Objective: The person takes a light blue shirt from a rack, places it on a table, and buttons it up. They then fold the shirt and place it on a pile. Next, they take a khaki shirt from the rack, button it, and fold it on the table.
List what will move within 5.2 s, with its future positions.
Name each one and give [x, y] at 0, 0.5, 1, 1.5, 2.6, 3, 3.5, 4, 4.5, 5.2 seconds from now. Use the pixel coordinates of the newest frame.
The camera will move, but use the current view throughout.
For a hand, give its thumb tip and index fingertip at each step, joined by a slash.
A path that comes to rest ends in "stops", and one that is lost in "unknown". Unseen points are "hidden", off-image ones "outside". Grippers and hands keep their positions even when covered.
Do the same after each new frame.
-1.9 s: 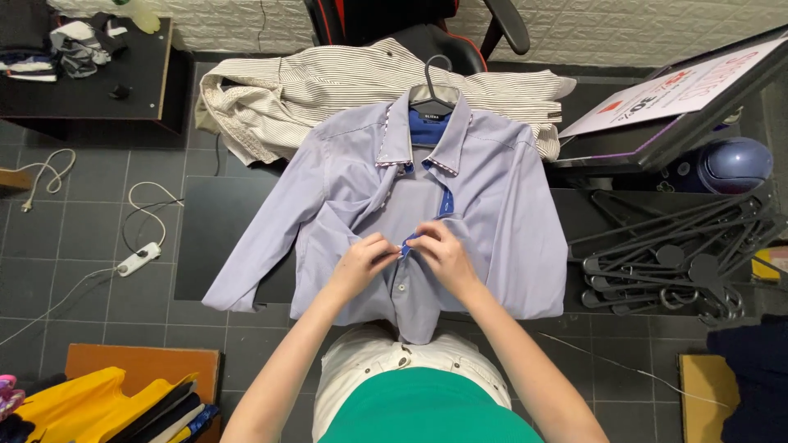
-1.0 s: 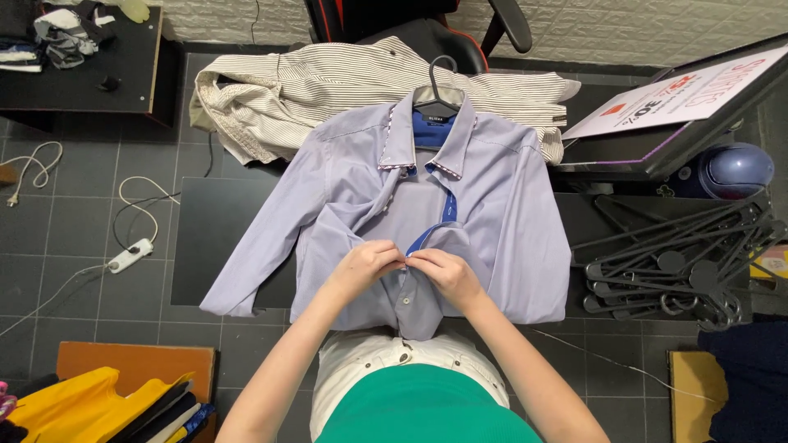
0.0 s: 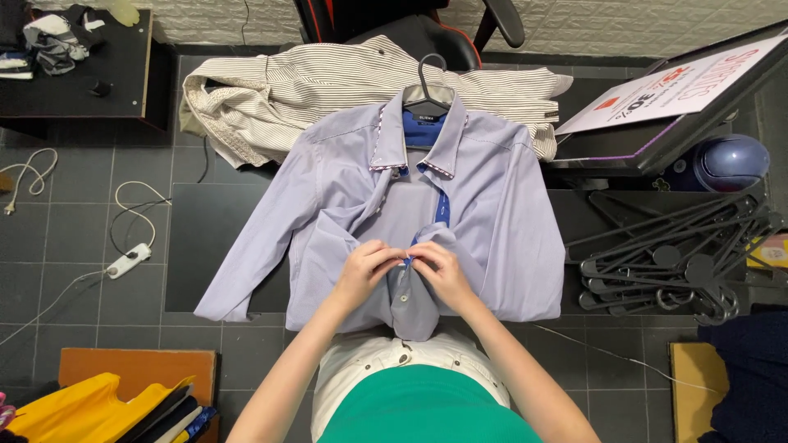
left hand: [399, 258]/[403, 256] [400, 259]/[402, 257] [403, 263]/[399, 260] [386, 260]/[403, 240] [387, 268]/[396, 267] [393, 267]/[397, 259] [398, 272]/[397, 267] [404, 274]/[406, 265] [406, 274]/[410, 269] [346, 253]/[342, 254]
right hand: [411, 260]/[405, 251] [416, 265]/[411, 260] [413, 265]/[406, 268] [443, 254]/[437, 247] [419, 252]/[416, 253] [412, 265]/[404, 263] [408, 270]/[404, 273] [416, 270]/[409, 269] [420, 271]/[413, 269] [452, 267]/[446, 267]

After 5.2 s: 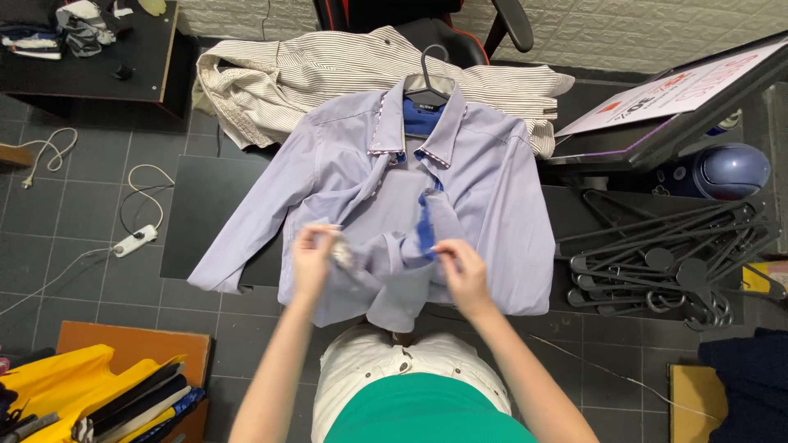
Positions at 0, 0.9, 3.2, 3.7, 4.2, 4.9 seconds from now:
light blue shirt: [400, 209] [403, 210] hidden [446, 234] [389, 232] [332, 315]
black plastic hanger: [427, 90] [427, 90] [712, 286] [692, 269] [696, 260] [696, 260]
left hand: [338, 232]/[335, 232] [364, 180]/[363, 175] unknown
right hand: [441, 251]/[435, 251] [432, 195]/[446, 167] [696, 289]/[693, 306] [654, 276]/[665, 273] [605, 254]/[614, 252] [413, 241]/[402, 224]

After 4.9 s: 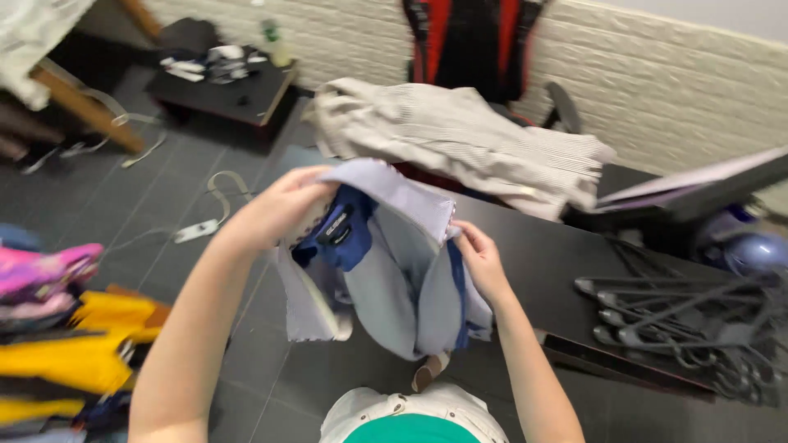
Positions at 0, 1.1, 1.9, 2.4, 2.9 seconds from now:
light blue shirt: [382, 265] [281, 195] [374, 15] [442, 128] [445, 143]
right hand: [455, 236]/[449, 221] [290, 324]/[299, 279] [516, 135]/[540, 97] [503, 166]/[519, 135] [483, 183]/[498, 153]

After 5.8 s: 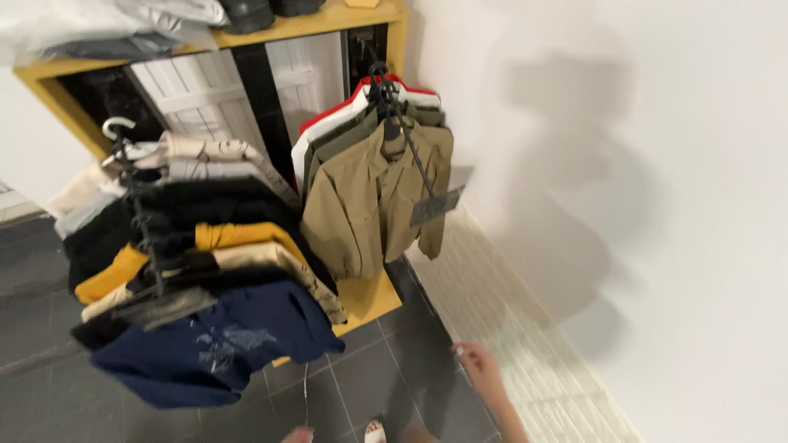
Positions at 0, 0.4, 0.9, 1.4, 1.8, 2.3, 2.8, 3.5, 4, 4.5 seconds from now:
khaki shirt: [376, 197] [376, 197] [378, 187] [378, 187] [370, 260] [351, 352] outside outside outside outside
black plastic hanger: [392, 128] [392, 128] [392, 128] [379, 127] [365, 214] [341, 317] outside outside hidden hidden
left hand: [316, 408]/[318, 409] [348, 267]/[352, 258] [361, 163]/[351, 153] [359, 161]/[356, 166] [363, 244]/[362, 255] [361, 385]/[365, 401] outside outside unknown
right hand: [462, 352]/[454, 349] [463, 179]/[455, 182] [400, 106]/[397, 104] [382, 97]/[382, 99] [363, 185]/[362, 187] [343, 271]/[317, 283] outside outside outside unknown

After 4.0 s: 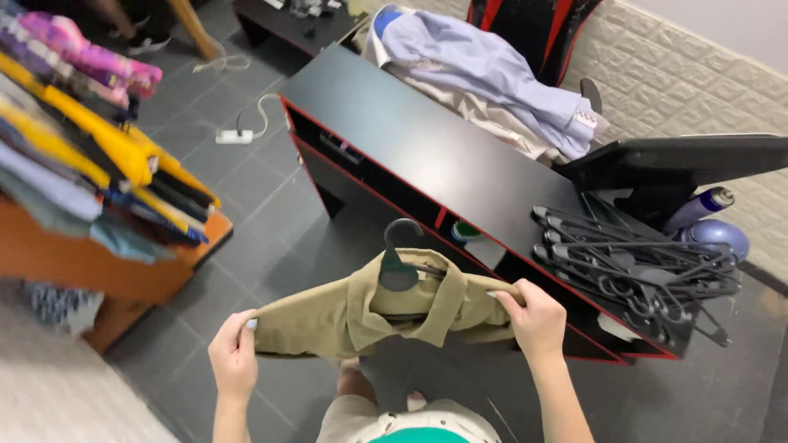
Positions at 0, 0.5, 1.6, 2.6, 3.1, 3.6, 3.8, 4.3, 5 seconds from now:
khaki shirt: [388, 320] [349, 246] [427, 170] [417, 176] [415, 177] [411, 183] [410, 183] [417, 177] [414, 174]
black plastic hanger: [398, 273] [356, 195] [489, 63] [477, 85] stops
left hand: [248, 322]/[260, 317] [223, 160]/[234, 165] [410, 39]/[412, 38] [467, 89]/[466, 93] [463, 95]/[464, 101] [461, 110]/[459, 114] [466, 108]/[465, 113] [441, 115]/[448, 115] [436, 111]/[445, 110]
right hand: [494, 291]/[521, 310] [457, 239]/[453, 238] [537, 96]/[537, 105] [473, 92]/[470, 90] [473, 87]/[469, 84] [467, 87]/[463, 88] [447, 98]/[445, 99] [462, 131]/[463, 110] [448, 116]/[444, 114]

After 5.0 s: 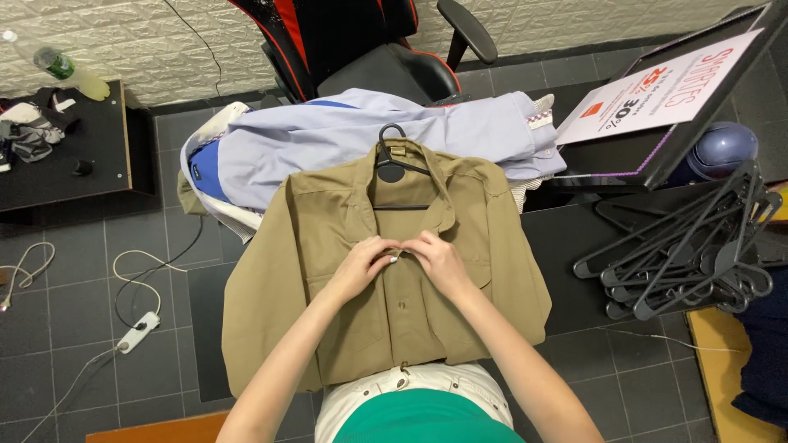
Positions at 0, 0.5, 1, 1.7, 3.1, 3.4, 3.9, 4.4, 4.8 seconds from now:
khaki shirt: [392, 277] [393, 276] [391, 267] [391, 266] [389, 269] [392, 268] [392, 261] [393, 276] [393, 274]
left hand: [394, 258]/[401, 247] [399, 257]/[396, 252] [401, 304]/[406, 293] [402, 309]/[405, 297] [409, 350]/[416, 331] [410, 361]/[408, 343] [407, 354]/[400, 343] [406, 358]/[411, 345] [413, 358]/[407, 353]
right hand: [409, 249]/[401, 249] [411, 254]/[407, 256] [430, 277]/[419, 268] [408, 294]/[409, 293] [438, 305]/[436, 302] [412, 327]/[404, 319] [412, 352]/[413, 351] [421, 351]/[419, 351] [421, 355]/[421, 357]

